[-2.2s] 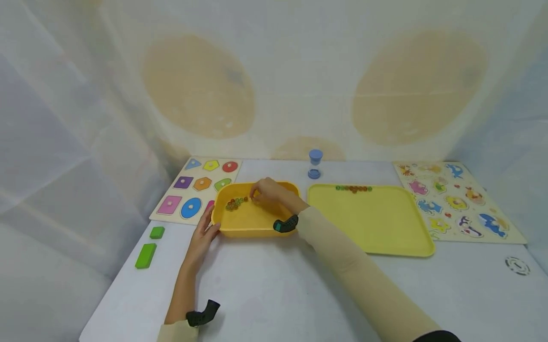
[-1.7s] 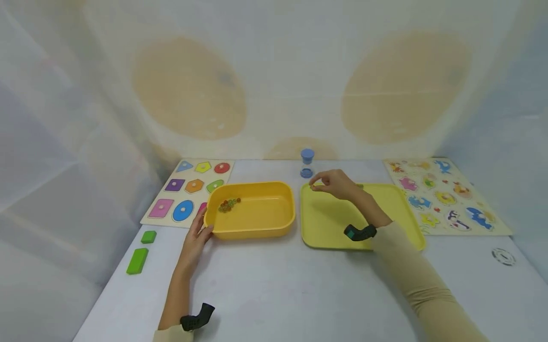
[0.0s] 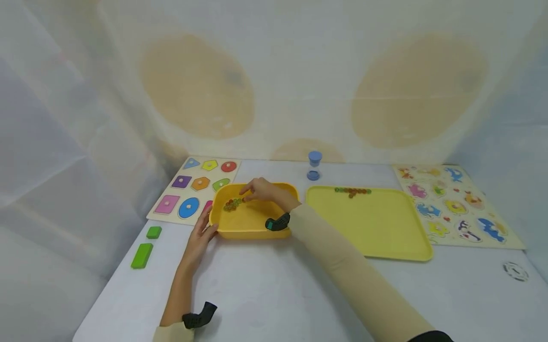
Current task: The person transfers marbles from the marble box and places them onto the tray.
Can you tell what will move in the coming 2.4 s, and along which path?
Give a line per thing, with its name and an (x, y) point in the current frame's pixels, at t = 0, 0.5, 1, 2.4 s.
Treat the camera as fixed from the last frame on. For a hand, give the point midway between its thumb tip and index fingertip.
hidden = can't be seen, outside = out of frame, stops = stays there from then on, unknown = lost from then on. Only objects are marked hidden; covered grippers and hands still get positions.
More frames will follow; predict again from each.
red glass marble: (243, 199) (246, 203) (267, 189) hidden
right hand: (244, 198) (247, 204) (270, 192) (295, 189)

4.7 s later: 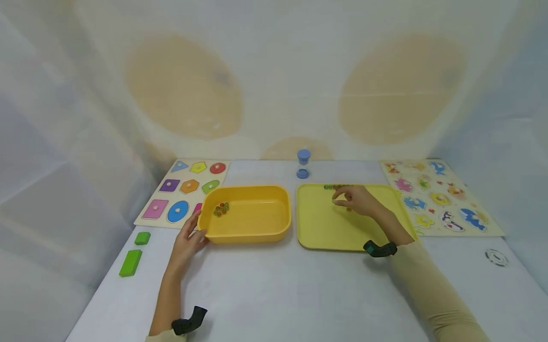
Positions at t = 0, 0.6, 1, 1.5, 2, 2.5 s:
green glass marble: hidden hidden (217, 214) (217, 214) (218, 213) (240, 200)

